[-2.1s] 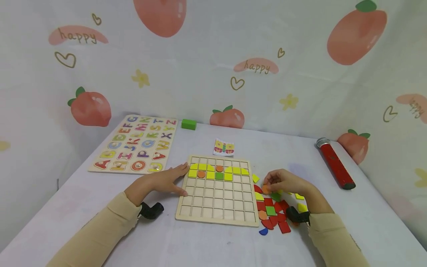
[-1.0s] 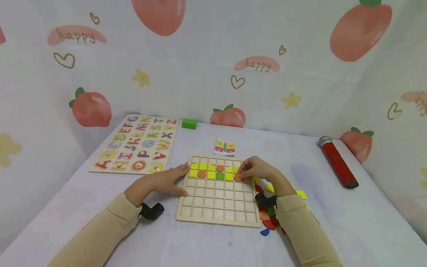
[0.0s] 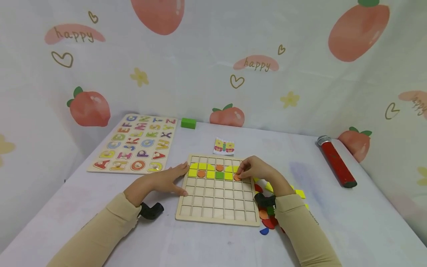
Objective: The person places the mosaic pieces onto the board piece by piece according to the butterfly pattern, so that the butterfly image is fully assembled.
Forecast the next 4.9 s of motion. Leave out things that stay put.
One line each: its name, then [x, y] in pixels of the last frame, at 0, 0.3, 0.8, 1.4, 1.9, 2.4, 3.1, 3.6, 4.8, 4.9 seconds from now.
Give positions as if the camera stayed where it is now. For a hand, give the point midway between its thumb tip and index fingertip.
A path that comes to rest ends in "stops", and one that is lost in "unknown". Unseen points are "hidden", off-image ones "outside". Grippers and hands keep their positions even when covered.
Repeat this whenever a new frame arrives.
yellow square mosaic piece: [270, 187] [270, 187] [270, 187] [270, 186] [260, 178] [248, 177] stops
right hand: [237, 177] [247, 173] [266, 183] [267, 188] [258, 176] [247, 175] [245, 177] [249, 176] [254, 179] [254, 179]

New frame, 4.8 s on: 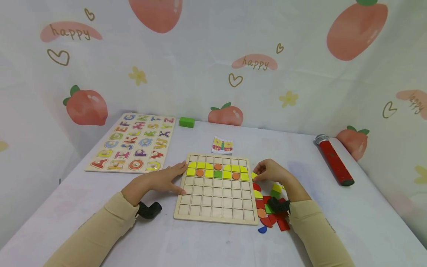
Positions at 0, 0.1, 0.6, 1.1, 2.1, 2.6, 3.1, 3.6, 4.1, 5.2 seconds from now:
yellow quarter-circle mosaic piece: [254, 176] [255, 176] [247, 164] [214, 167] [190, 179] stops
right hand: [252, 178] [252, 177] [244, 165] [212, 166] [187, 179] [188, 179] [186, 181] [187, 181] [213, 171] [283, 187]

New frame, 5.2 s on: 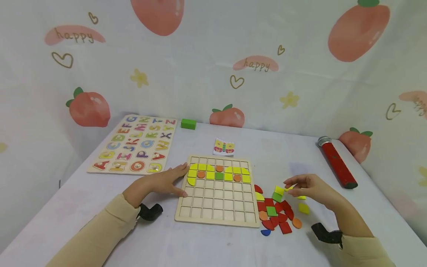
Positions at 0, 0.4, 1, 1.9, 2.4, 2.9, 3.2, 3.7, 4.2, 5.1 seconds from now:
yellow square mosaic piece: [304, 209] [304, 209] [305, 210] [303, 208] [284, 191] [258, 181] [241, 179] [219, 177] [201, 181] [200, 182]
right hand: [285, 189] [298, 201] [301, 210] [301, 207] [283, 190] [255, 179] [240, 177] [217, 175] [199, 179] [199, 182]

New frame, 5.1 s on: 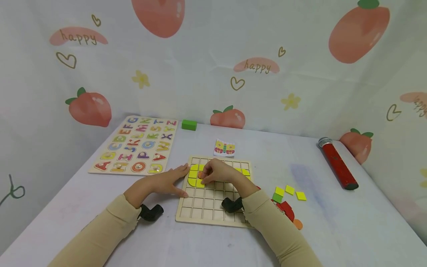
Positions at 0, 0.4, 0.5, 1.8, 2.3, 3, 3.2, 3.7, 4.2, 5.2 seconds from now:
yellow square mosaic piece: [301, 196] [301, 196] [301, 196] [301, 196] [301, 196] [301, 196] [302, 195] [296, 190] [276, 183] [220, 177]
right hand: [200, 183] [200, 183] [202, 182] [274, 179] [293, 187] [297, 198] [297, 197] [294, 188] [274, 180] [219, 175]

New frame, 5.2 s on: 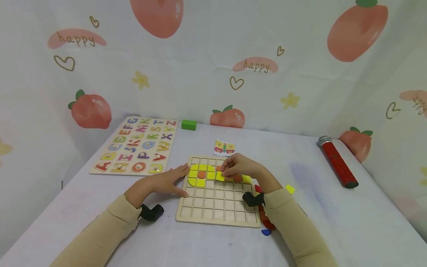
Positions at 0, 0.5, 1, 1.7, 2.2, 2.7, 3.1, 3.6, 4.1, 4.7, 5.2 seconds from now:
yellow square mosaic piece: [220, 177] [211, 183] stops
green square mosaic piece: [278, 197] [278, 197] [278, 197] [278, 197] [278, 197] [277, 196] [277, 196] [276, 195] [263, 188] [237, 184] [221, 184]
right hand: [219, 175] [209, 181] [210, 180] [238, 173] [262, 186] [276, 197] [276, 199] [276, 198] [262, 188] [236, 183] [220, 182]

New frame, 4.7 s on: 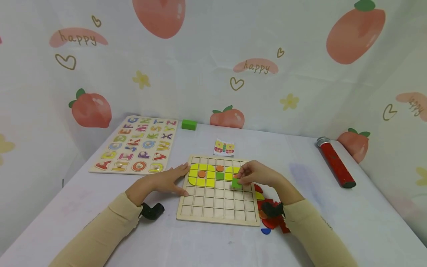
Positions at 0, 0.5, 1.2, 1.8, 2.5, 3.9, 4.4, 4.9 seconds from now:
green square mosaic piece: [237, 183] [221, 183] stops
yellow square mosaic piece: [289, 189] [289, 189] [289, 189] [289, 189] [289, 189] [290, 190] [289, 188] [270, 181]
right hand: [236, 182] [220, 182] [221, 183] [240, 184] [277, 182] [289, 193] [287, 189] [268, 180]

